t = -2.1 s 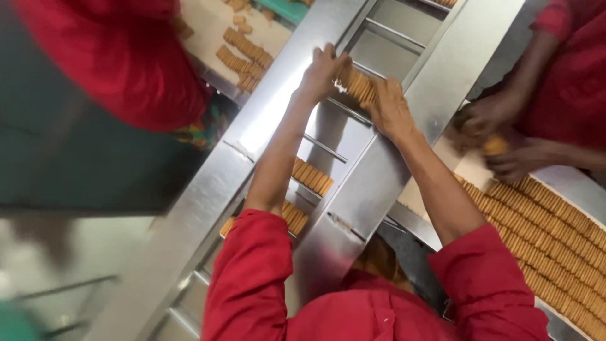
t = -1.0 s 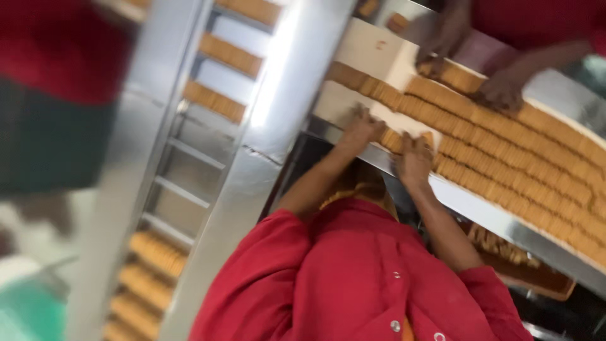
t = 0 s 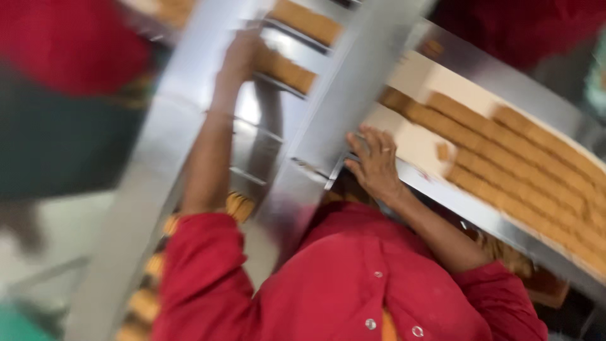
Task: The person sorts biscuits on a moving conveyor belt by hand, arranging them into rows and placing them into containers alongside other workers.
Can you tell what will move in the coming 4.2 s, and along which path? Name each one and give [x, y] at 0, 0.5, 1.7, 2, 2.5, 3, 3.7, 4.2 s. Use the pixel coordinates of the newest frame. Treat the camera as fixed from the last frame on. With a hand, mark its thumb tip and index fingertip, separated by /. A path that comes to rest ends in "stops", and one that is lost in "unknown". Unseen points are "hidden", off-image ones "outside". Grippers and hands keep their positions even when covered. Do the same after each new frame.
stack of biscuits: [284, 69] [280, 50] [280, 50] hidden hidden hidden hidden hidden
stack of biscuits: [473, 186] [483, 194] [280, 35] [295, 9] hidden hidden hidden hidden
stack of biscuits: hidden hidden hidden [418, 164] [437, 163] [413, 164] [319, 192] [236, 148]
left hand: [265, 43]/[260, 27] [433, 199]/[447, 180] [266, 19]/outside outside [385, 159]/[390, 145] [370, 147]/[383, 138] [326, 168]/[327, 149] [220, 114]/[218, 110]
right hand: [350, 162]/[355, 135] [489, 217]/[508, 198] [303, 57]/[312, 18] [341, 139]/[345, 113] [440, 186]/[461, 167] [424, 185]/[435, 165] [341, 183]/[347, 149] [287, 190]/[282, 162]

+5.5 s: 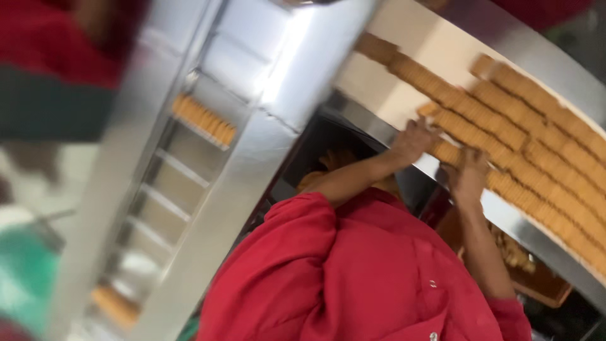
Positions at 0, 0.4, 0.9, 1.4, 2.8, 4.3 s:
stack of biscuits: [445, 152] [335, 119] [217, 71] [236, 27] hidden hidden
stack of biscuits: hidden hidden hidden [481, 177] [212, 34] hidden
left hand: [426, 141]/[441, 129] [314, 116]/[325, 94] [205, 55]/[203, 25] [300, 65]/[297, 43] [220, 53]/[207, 9] [389, 150]/[403, 136]
right hand: [443, 167]/[463, 144] [348, 134]/[360, 103] [241, 107]/[241, 71] [400, 147]/[411, 125] [252, 63]/[249, 25] [420, 179]/[435, 160]

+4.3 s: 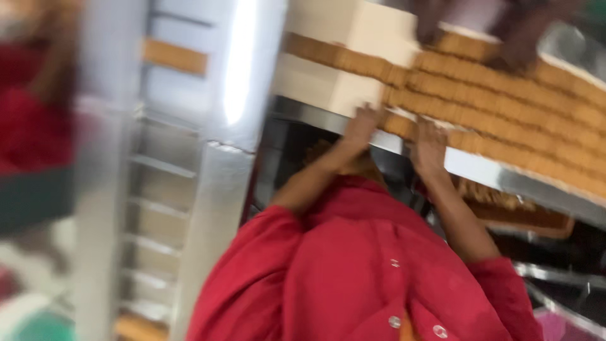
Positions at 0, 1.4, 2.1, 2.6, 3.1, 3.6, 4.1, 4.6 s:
stack of biscuits: [400, 125] [163, 47] hidden hidden hidden hidden hidden hidden
stack of biscuits: hidden [378, 119] [354, 132] [170, 113] [136, 71] [136, 71] hidden hidden
stack of biscuits: hidden hidden hidden hidden [387, 171] [400, 173] [390, 177] [223, 158]
left hand: [371, 124]/[380, 107] [342, 130]/[348, 109] [322, 137]/[339, 113] [138, 139]/[126, 116] [189, 97]/[174, 73] [365, 178]/[371, 157] [369, 169]/[386, 153] [217, 164]/[205, 140]
right hand: [409, 142]/[417, 120] [393, 141]/[412, 117] [350, 149]/[356, 123] [169, 143]/[145, 112] [286, 188]/[282, 172] [415, 188]/[430, 167] [402, 184]/[406, 168] [242, 171]/[229, 146]

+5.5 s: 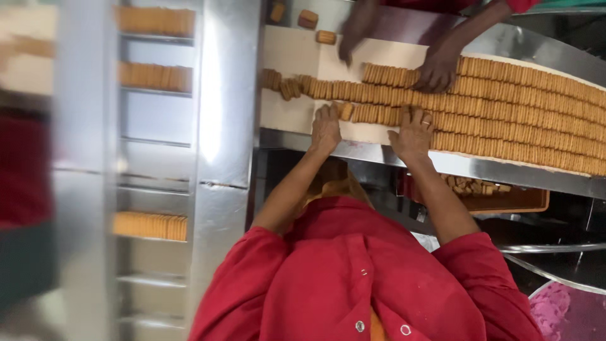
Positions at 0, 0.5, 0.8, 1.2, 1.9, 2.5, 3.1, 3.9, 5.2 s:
stack of biscuits: [376, 115] [368, 120] [356, 130] [180, 180] [149, 152] hidden hidden hidden hidden
stack of biscuits: hidden hidden hidden hidden [406, 140] [387, 149] [388, 150] [129, 171] hidden
left hand: [338, 129]/[341, 105] [340, 117]/[348, 102] [334, 134]/[343, 111] [176, 179]/[162, 157] [234, 142]/[235, 128] [354, 157]/[354, 138] [363, 145]/[369, 131] [129, 168]/[115, 143] [309, 154]/[314, 139]
right hand: [391, 131]/[407, 105] [383, 137]/[386, 114] [367, 140]/[367, 113] [211, 181]/[192, 154] [348, 190]/[346, 181] [408, 162]/[416, 140] [401, 165]/[404, 143] [163, 174]/[138, 147] [354, 177]/[352, 155]

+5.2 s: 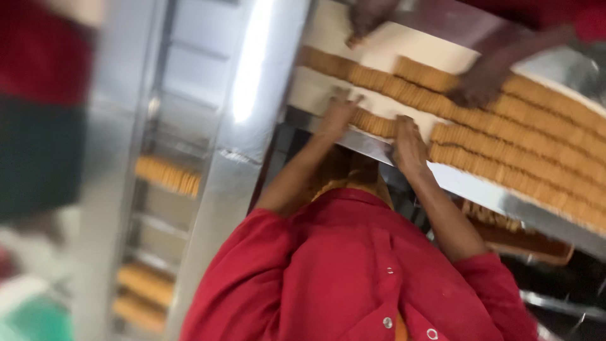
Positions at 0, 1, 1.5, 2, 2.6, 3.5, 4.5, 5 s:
stack of biscuits: [373, 123] [214, 7] outside hidden hidden hidden hidden hidden
stack of biscuits: hidden [391, 166] [397, 161] [387, 166] [169, 82] outside hidden hidden
stack of biscuits: hidden hidden hidden hidden hidden [360, 150] [148, 88] [156, 47]
left hand: [352, 112]/[361, 98] [184, 15]/[191, 1] [364, 177]/[371, 155] [366, 160]/[380, 146] [152, 88]/[151, 60] [328, 160]/[333, 138] [153, 102]/[136, 66] [151, 53]/[151, 47]
right hand: [394, 142]/[397, 117] [262, 122]/[263, 91] [411, 178]/[430, 155] [397, 176]/[405, 156] [203, 104]/[194, 72] [380, 165]/[388, 147] [179, 110]/[167, 72] [275, 185]/[275, 165]

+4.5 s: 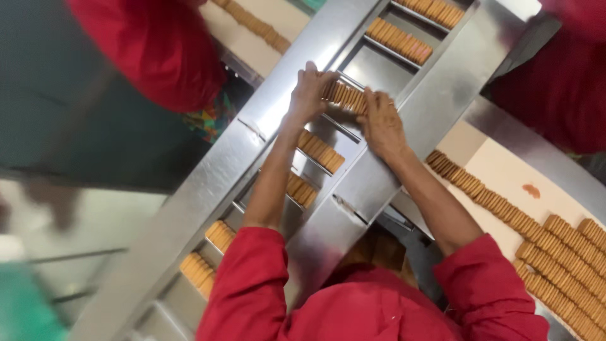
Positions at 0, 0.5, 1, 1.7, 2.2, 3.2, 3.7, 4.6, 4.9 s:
stack of biscuits: [347, 97] [349, 68] [325, 57] hidden hidden hidden hidden hidden hidden
stack of biscuits: hidden [539, 242] [505, 259] [502, 257] [419, 195] [320, 129] [320, 129] hidden hidden
stack of biscuits: hidden hidden hidden hidden hidden [456, 231] [444, 222] [218, 213] [256, 204]
left hand: [336, 109]/[342, 77] [347, 71]/[346, 67] [454, 257]/[468, 237] [479, 239]/[498, 230] [401, 186]/[407, 169] [411, 211]/[425, 202] [414, 212]/[433, 201] [204, 210]/[209, 190] [233, 175]/[233, 174]
right hand: [364, 122]/[376, 90] [408, 218]/[415, 199] [503, 281]/[525, 264] [500, 271]/[518, 252] [427, 211]/[444, 184] [458, 257]/[482, 243] [453, 244]/[471, 227] [244, 232]/[239, 204] [288, 255]/[283, 232]

